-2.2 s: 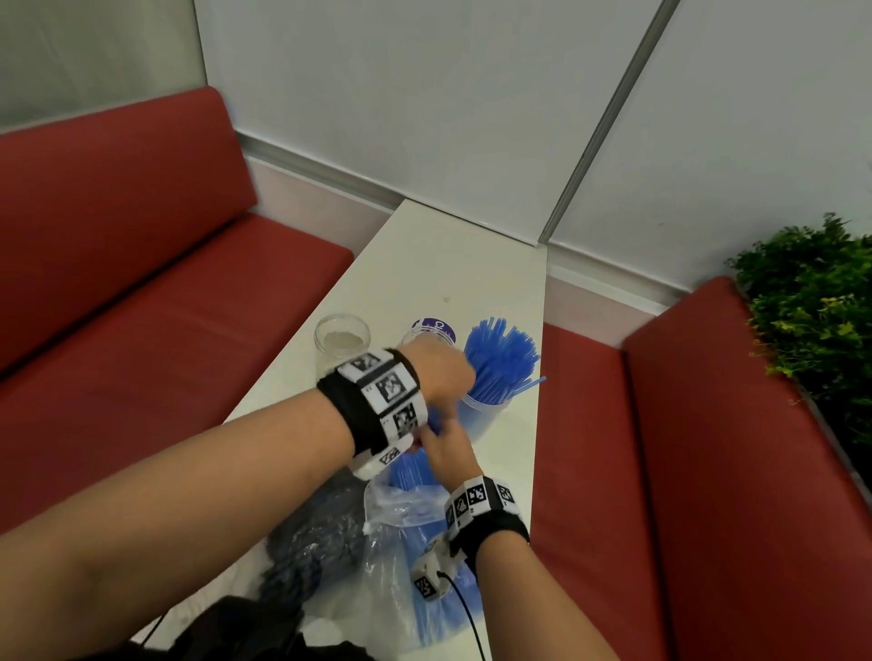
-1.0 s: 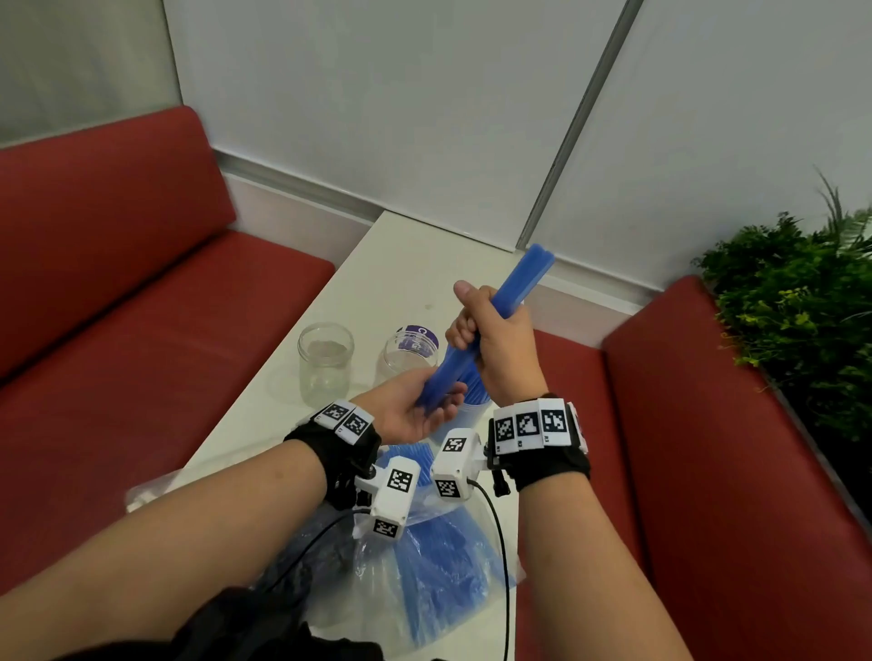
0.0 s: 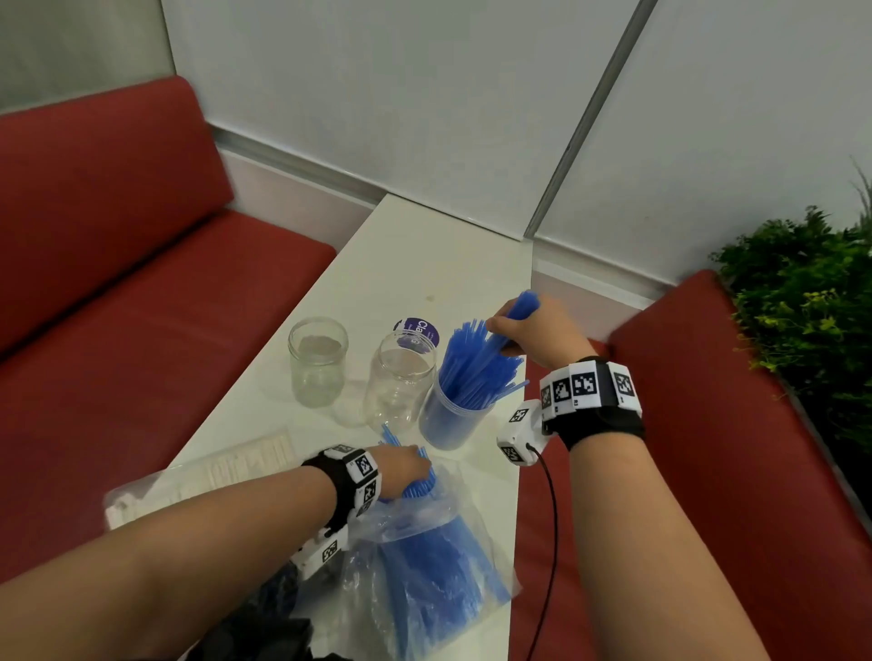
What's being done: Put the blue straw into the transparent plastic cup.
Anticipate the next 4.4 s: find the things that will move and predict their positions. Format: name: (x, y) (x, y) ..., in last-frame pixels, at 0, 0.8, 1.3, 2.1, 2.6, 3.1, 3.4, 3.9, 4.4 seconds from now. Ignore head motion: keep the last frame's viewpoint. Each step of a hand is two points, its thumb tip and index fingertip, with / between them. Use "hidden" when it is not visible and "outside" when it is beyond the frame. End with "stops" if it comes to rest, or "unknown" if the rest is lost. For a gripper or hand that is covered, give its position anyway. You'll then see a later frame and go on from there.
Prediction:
clear plastic bag: (425, 562) (425, 562) (425, 562) (425, 562) (425, 562) (425, 562) (425, 562) (425, 562) (441, 573)
bunch of blue straws: hidden hidden (415, 482) (440, 415) (484, 354) (490, 323) (491, 315) (491, 342) (480, 363)
left hand: (398, 486)/(419, 470) (391, 480)/(398, 469) (400, 462)/(398, 453) (548, 346)/(477, 357) (441, 301)/(456, 345) (444, 369)/(458, 387) (433, 335)/(437, 351) (419, 389)/(432, 400) (415, 507)/(434, 494)
right hand: (489, 322)/(491, 328) (466, 332)/(481, 308) (481, 360)/(468, 345) (413, 400)/(423, 419) (455, 299)/(468, 340) (467, 272)/(478, 288) (472, 266)/(481, 307) (477, 335)/(477, 337) (471, 357)/(473, 365)

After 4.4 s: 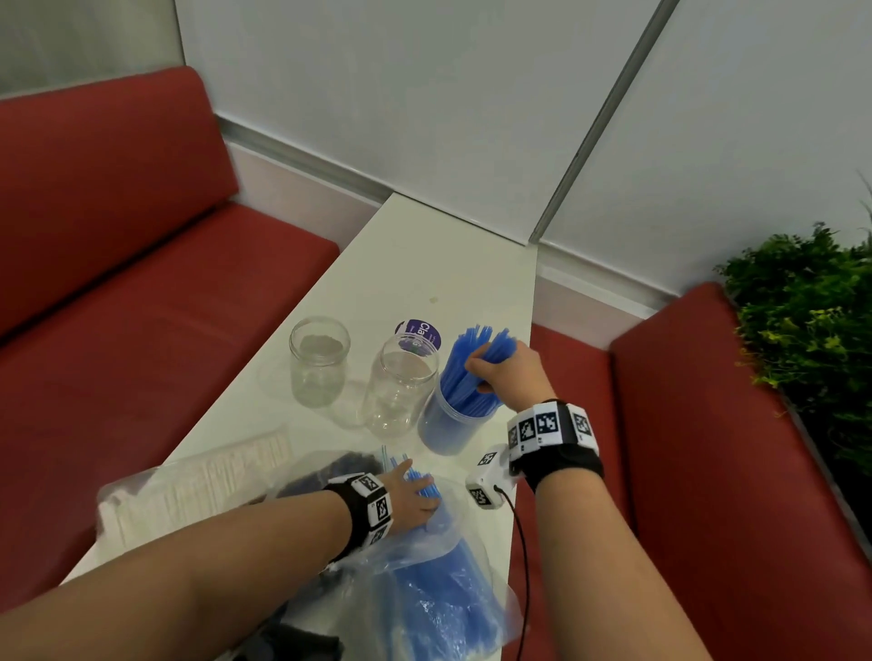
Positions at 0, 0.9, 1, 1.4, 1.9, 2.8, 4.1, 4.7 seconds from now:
clear plastic bag: (436, 583) (427, 583) (423, 584) (395, 553) (369, 552) (408, 560) stops
bunch of blue straws: hidden hidden hidden hidden (366, 495) (433, 418) (526, 359) hidden
left hand: (411, 514)/(432, 500) (401, 523)/(415, 509) (399, 521)/(407, 508) (364, 486)/(368, 477) (364, 463)/(363, 457) (489, 304)/(497, 339) (448, 424)/(462, 411) (446, 422)/(463, 405)
right hand: (475, 364)/(476, 372) (458, 381)/(476, 344) (463, 378)/(480, 335) (487, 376)/(497, 344) (425, 421)/(407, 396) (409, 375)/(416, 400) (510, 356)/(517, 366) (507, 321)/(521, 303)

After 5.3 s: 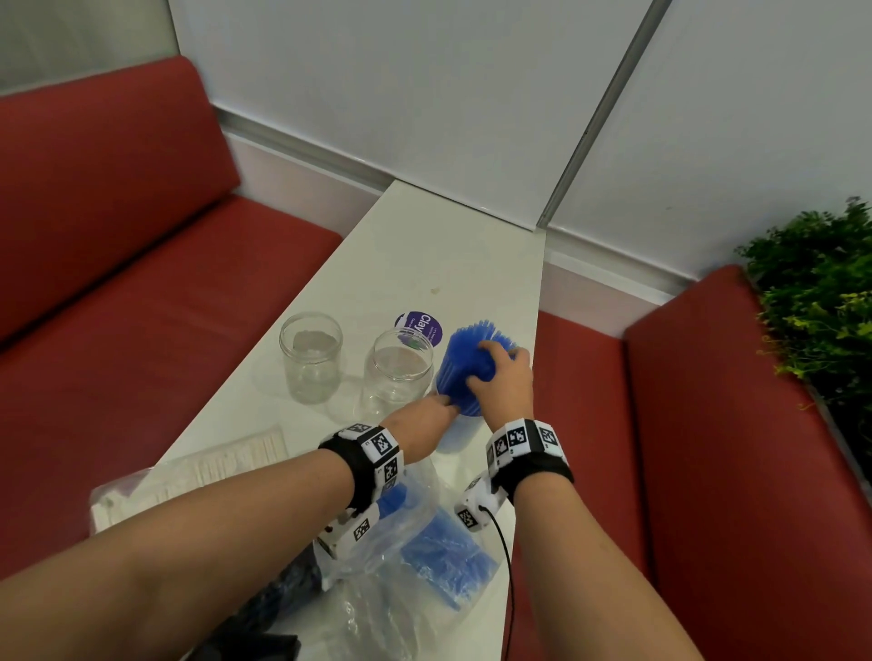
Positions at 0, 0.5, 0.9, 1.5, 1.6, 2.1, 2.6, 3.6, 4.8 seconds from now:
clear plastic bag: (409, 562) (409, 562) (373, 579) (353, 578) (350, 577) (390, 590) stops
bunch of blue straws: hidden hidden hidden (365, 482) (378, 465) (414, 395) (425, 387) (296, 399) (449, 414)
left hand: (434, 421)/(457, 408) (427, 417)/(446, 407) (353, 531)/(359, 531) (333, 496)/(331, 499) (339, 474)/(337, 484) (366, 417)/(381, 454) (394, 440)/(399, 454) (326, 383)/(303, 408) (451, 435)/(419, 457)
right hand: (477, 376)/(481, 344) (460, 368)/(491, 339) (377, 464)/(375, 453) (376, 497)/(375, 494) (378, 482)/(377, 479) (427, 357)/(415, 352) (406, 363)/(407, 359) (374, 460)/(372, 465) (461, 353)/(445, 386)

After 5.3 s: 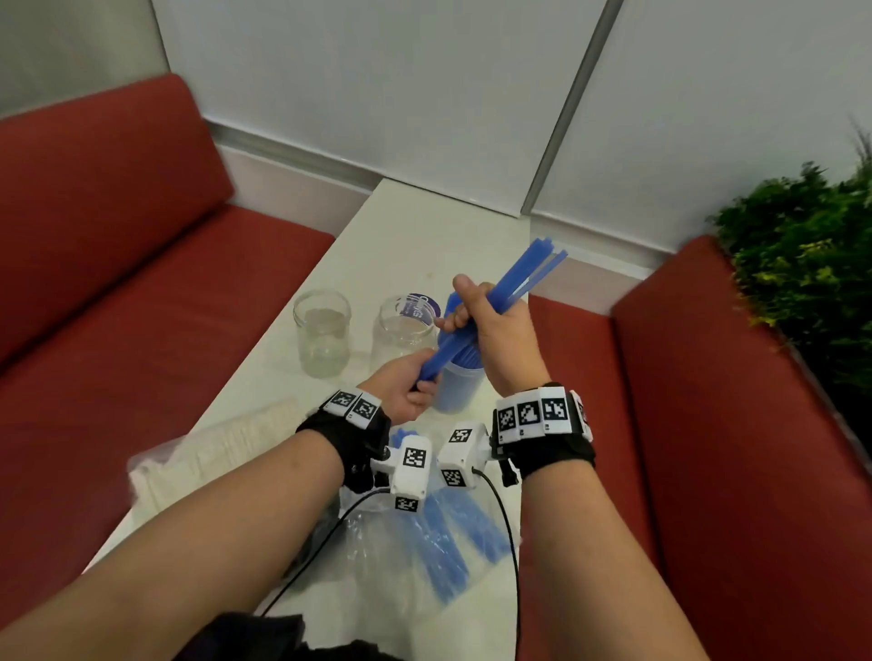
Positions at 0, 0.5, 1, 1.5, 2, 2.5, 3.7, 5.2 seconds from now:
clear plastic bag: (422, 545) (422, 545) (422, 545) (422, 545) (399, 538) (379, 543) (392, 527) (417, 537)
bunch of blue straws: (488, 311) (510, 307) (488, 331) hidden hidden hidden hidden hidden
bunch of blue straws: hidden (442, 519) (442, 519) (442, 519) (442, 519) (406, 458) (438, 467) (502, 316)
left hand: (438, 356)/(434, 365) (453, 350)/(464, 356) (447, 364)/(454, 372) (445, 362)/(452, 372) (406, 435)/(399, 445) (378, 453)/(377, 454) (377, 435)/(378, 426) (450, 358)/(449, 363)
right hand: (454, 284)/(468, 316) (494, 298)/(499, 302) (469, 338)/(478, 338) (457, 318)/(483, 293) (414, 381)/(416, 377) (401, 474)/(428, 449) (423, 450)/(423, 441) (482, 300)/(491, 304)

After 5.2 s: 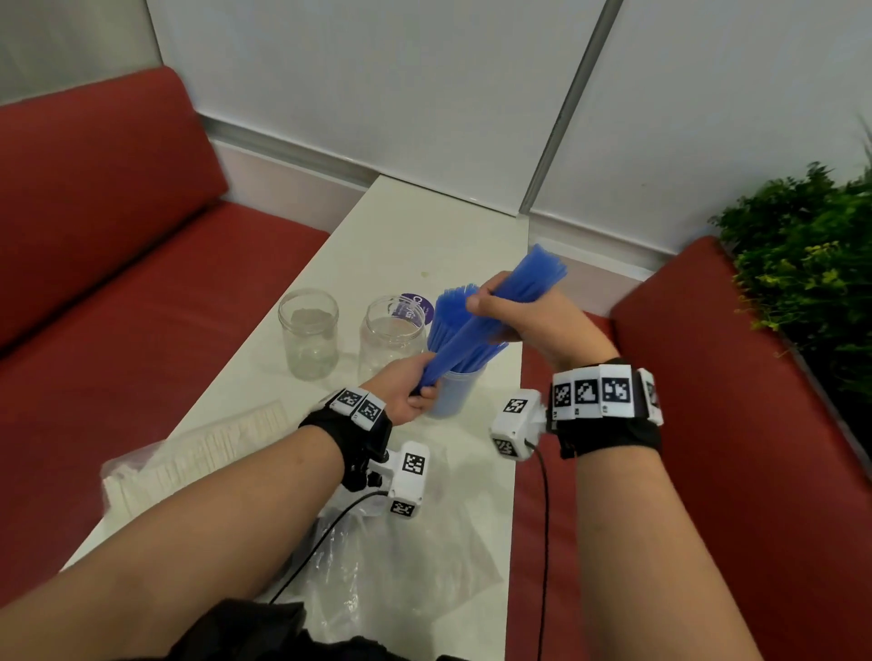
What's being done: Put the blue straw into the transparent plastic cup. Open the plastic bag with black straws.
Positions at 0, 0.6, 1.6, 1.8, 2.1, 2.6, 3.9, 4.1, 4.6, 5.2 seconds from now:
clear plastic bag: (402, 552) (402, 552) (402, 552) (402, 552) (402, 552) (402, 552) (388, 380) (397, 388) (387, 315) (447, 291)
bunch of blue straws: (488, 320) (495, 298) hidden hidden hidden hidden hidden hidden hidden hidden
left hand: (439, 362)/(437, 368) (440, 367)/(444, 379) (451, 357)/(443, 369) (449, 360)/(448, 370) (435, 372)/(445, 377) (434, 368)/(445, 373) (328, 245)/(331, 244) (333, 220)/(324, 249) (267, 127)/(334, 167) (284, 203)/(294, 209)
right hand: (469, 302)/(479, 307) (483, 295)/(487, 295) (461, 262)/(488, 241) (437, 307)/(462, 283) (459, 341)/(465, 297) (450, 325)/(473, 296) (476, 369)/(500, 398) (490, 370)/(509, 391) (468, 367)/(454, 369) (587, 326)/(572, 375)

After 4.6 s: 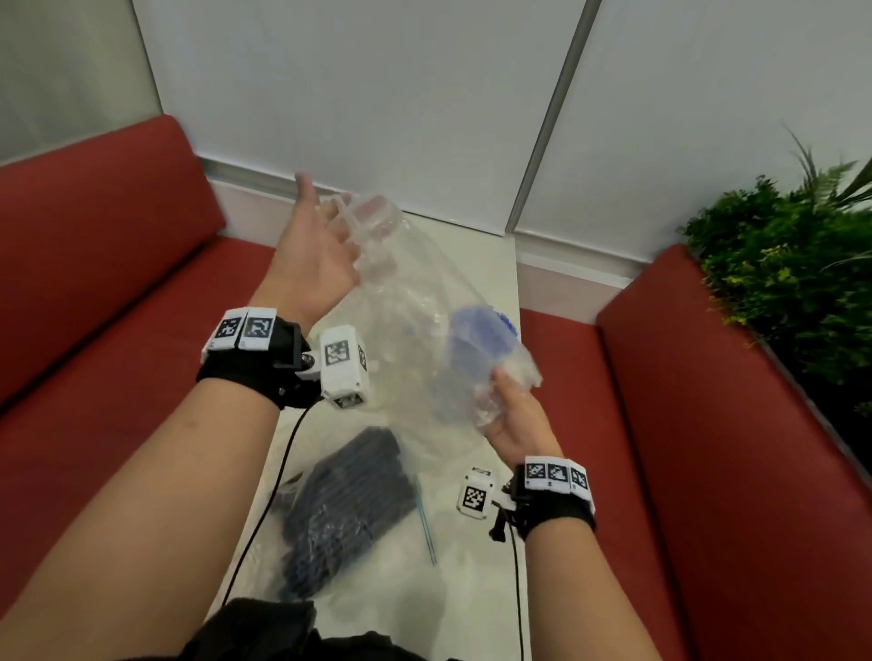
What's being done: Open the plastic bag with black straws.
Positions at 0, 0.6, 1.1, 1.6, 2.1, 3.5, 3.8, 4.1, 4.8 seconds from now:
clear plastic bag: (422, 327) (474, 304) (434, 310) (433, 337) (456, 374) (481, 395) (430, 400) (401, 446) (489, 431)
left hand: (327, 181)/(373, 208) (331, 240)/(342, 244) (359, 179)/(385, 226) (388, 213)/(392, 221) (427, 289)/(430, 225) (371, 352)/(387, 348) (381, 345)/(393, 362) (446, 378)/(445, 399) (496, 386)/(447, 332)
right hand: (491, 368)/(480, 370) (589, 325)/(581, 367) (416, 343)/(457, 305) (503, 416)/(495, 371) (532, 344)/(523, 350) (534, 420)/(525, 402) (605, 411)/(600, 390) (442, 428)/(449, 379) (542, 394)/(522, 379)

